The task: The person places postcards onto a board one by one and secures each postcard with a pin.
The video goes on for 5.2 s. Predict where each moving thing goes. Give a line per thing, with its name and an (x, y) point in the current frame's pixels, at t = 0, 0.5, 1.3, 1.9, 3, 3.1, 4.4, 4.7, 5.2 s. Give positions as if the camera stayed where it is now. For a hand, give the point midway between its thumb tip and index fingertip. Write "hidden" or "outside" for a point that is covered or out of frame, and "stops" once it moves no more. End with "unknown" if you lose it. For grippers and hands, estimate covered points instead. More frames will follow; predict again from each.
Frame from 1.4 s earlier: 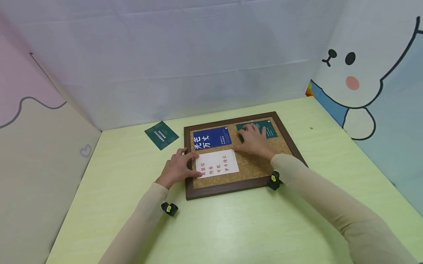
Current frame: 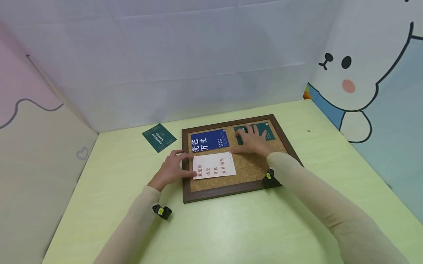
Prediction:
left hand: (194, 165) (169, 150) (161, 154) (162, 152) (149, 156) (149, 157) (140, 151) (137, 148) (131, 141)

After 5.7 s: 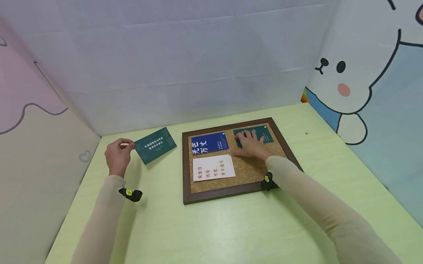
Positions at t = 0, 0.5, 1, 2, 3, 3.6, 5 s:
dark green postcard with white text: (155, 145) (155, 146) (158, 142) (179, 137) (212, 142) (222, 143) (259, 160)
left hand: (131, 143) (131, 144) (135, 141) (156, 136) (189, 138) (200, 140) (236, 153)
right hand: (232, 145) (235, 143) (258, 135) (307, 134) (307, 135) (312, 135) (313, 134)

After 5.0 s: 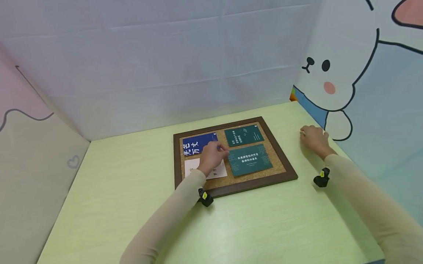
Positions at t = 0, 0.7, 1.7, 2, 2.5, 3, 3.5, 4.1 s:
left hand: (227, 152) (231, 153) (232, 154) (232, 155) (237, 162) stops

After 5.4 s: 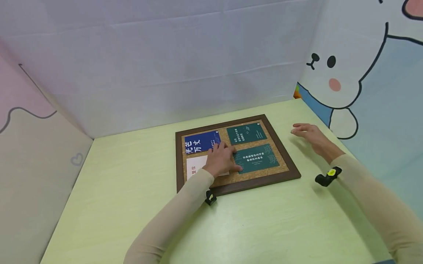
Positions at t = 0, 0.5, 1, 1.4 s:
small metal thumbtack: (291, 132) (276, 139) (269, 144) hidden
right hand: (291, 131) (276, 138) (270, 143) unknown

